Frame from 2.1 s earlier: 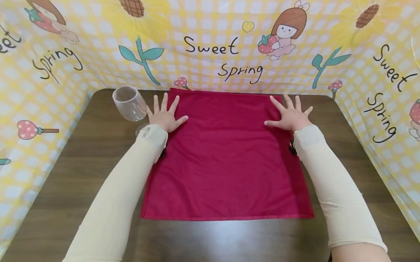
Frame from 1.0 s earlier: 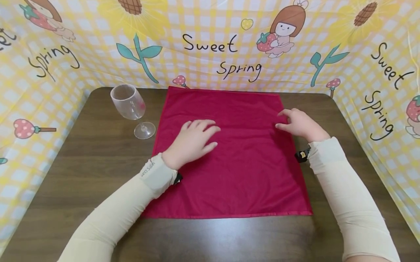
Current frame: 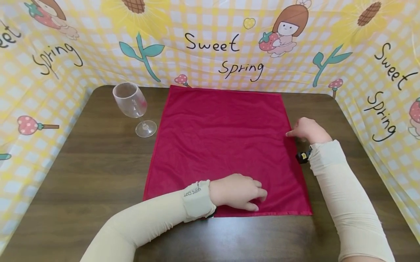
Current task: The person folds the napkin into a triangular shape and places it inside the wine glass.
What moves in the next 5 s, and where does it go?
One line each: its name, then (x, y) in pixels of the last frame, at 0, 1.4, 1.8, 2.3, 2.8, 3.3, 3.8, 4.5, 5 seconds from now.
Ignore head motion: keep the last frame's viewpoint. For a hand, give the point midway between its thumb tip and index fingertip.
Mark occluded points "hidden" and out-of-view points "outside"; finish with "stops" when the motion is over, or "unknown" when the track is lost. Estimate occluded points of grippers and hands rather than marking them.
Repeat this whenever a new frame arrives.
red cloth napkin: (226, 145) (224, 144) (223, 142) (220, 139) (217, 134) (211, 133) (211, 135) stops
left hand: (249, 203) (252, 197) (247, 181) (239, 161) (222, 142) (213, 133) (204, 132) (204, 131) (205, 124)
right hand: (284, 135) (278, 136) (277, 131) (274, 128) (273, 124) (253, 137) (249, 129) (242, 114) (235, 114)

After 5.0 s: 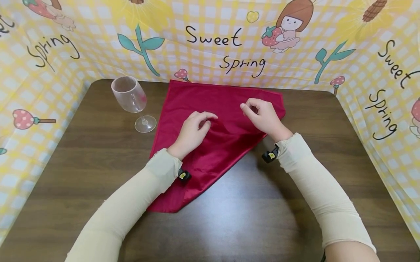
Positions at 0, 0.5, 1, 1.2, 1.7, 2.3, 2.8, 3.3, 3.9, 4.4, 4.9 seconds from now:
red cloth napkin: (211, 133) (208, 133) (206, 131) (206, 131) (204, 130) (202, 130) (201, 129) (201, 129) (201, 130) (200, 128) (198, 127)
left hand: (206, 121) (199, 116) (192, 108) (192, 106) (186, 101) (184, 99) (183, 100) (179, 99) (178, 99) (177, 92) (175, 86)
right hand: (236, 110) (240, 118) (259, 114) (266, 109) (274, 101) (277, 112) (274, 105) (276, 106) (278, 111) (276, 110) (271, 110)

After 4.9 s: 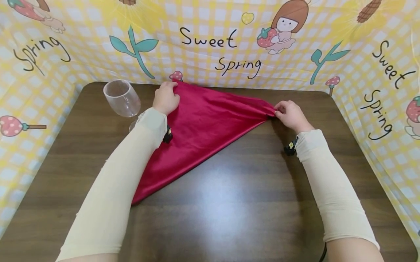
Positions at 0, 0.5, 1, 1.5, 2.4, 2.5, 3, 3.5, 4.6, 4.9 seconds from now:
left hand: (170, 89) (173, 89) (175, 92) (174, 92) (185, 105) (185, 108) (172, 122) (154, 137) (137, 146) (137, 146)
right hand: (267, 111) (267, 108) (269, 101) (268, 105) (271, 105) (271, 105) (271, 106) (271, 107) (279, 108) (279, 110)

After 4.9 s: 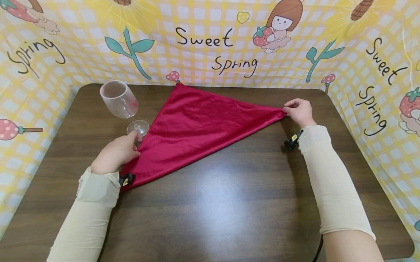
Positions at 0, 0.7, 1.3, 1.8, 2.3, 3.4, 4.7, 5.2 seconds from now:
red cloth napkin: (195, 127) (196, 127) (196, 127) (196, 129) (196, 129) (208, 121) (217, 118) (211, 116)
left hand: (135, 147) (135, 147) (155, 149) (167, 164) (163, 168) (179, 142) (180, 108) (172, 100)
right hand: (276, 108) (276, 112) (270, 107) (254, 107) (254, 110) (272, 116) (270, 131) (258, 138)

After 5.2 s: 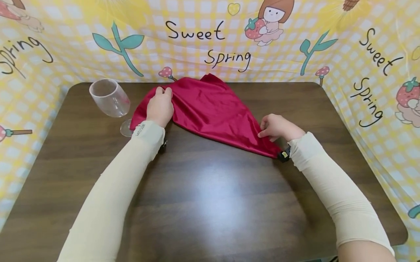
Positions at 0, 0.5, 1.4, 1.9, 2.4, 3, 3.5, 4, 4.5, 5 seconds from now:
red cloth napkin: (205, 113) (199, 115) (189, 116) (189, 121) (188, 122) (186, 124) (187, 124) (188, 124) (193, 126) (195, 129)
left hand: (164, 98) (171, 108) (195, 143) (191, 151) (190, 153) (187, 156) (187, 156) (185, 156) (175, 152) (157, 130)
right hand: (253, 134) (233, 143) (213, 149) (218, 114) (215, 95) (214, 88) (210, 89) (217, 93) (229, 102) (237, 110)

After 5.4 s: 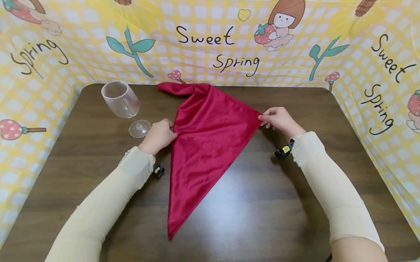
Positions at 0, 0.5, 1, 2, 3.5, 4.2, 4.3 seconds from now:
red cloth napkin: (207, 135) (206, 135) (204, 135) (202, 143) (214, 146) (231, 145) (233, 145)
left hand: (168, 130) (170, 120) (176, 108) (176, 114) (169, 120) (161, 126) (162, 123)
right hand: (252, 119) (257, 142) (240, 173) (233, 109) (257, 108) (279, 110) (282, 110)

